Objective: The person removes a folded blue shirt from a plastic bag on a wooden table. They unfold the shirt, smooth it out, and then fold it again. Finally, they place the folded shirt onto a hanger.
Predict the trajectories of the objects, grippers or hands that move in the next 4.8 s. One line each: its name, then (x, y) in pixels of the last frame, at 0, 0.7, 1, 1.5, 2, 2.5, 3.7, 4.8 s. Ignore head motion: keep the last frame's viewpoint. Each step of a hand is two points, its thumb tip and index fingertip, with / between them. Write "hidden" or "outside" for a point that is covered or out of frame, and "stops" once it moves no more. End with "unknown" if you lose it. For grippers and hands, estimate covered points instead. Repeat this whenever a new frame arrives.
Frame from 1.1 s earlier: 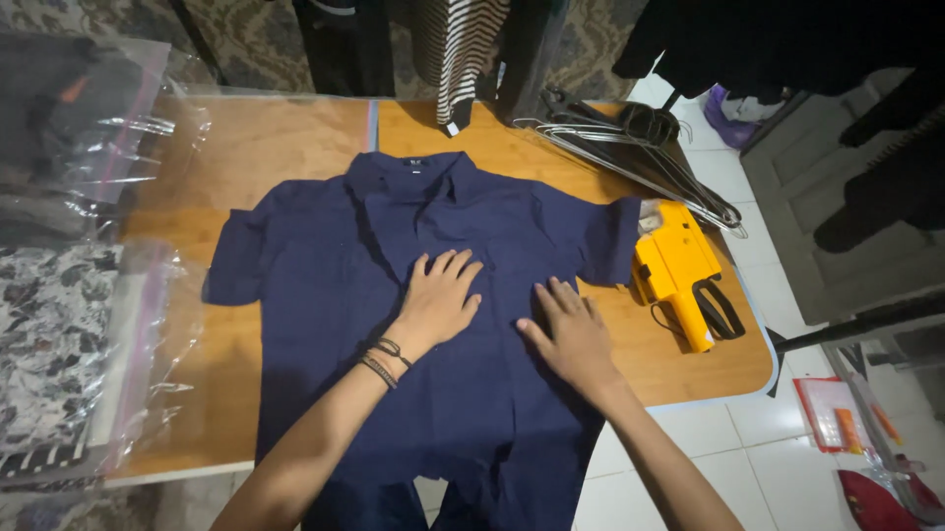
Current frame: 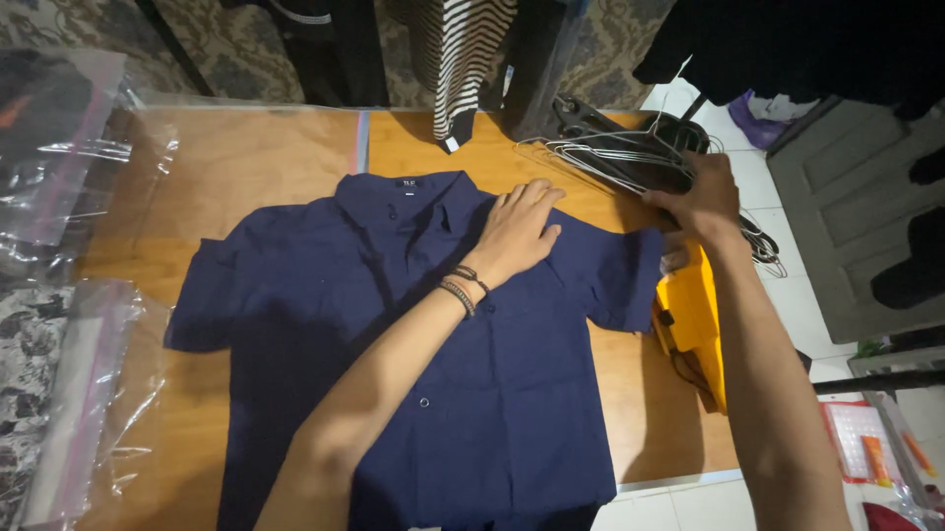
white wire hanger: (632, 162) (552, 219) (519, 257) (514, 283) (494, 270) (430, 237) (370, 204) (340, 221)
left hand: (555, 231)/(560, 193) (440, 230)/(406, 189) (396, 264)/(388, 268) (369, 281)/(376, 271) (349, 251)/(341, 237) (318, 277)/(309, 263) (275, 228)/(263, 206) (253, 230)/(245, 225)
right hand: (648, 200)/(680, 160) (580, 276)/(625, 204) (544, 300)/(563, 245) (531, 233)/(536, 249) (510, 237)/(510, 234) (414, 189)/(416, 191) (323, 189)/(328, 171) (478, 253)/(493, 243)

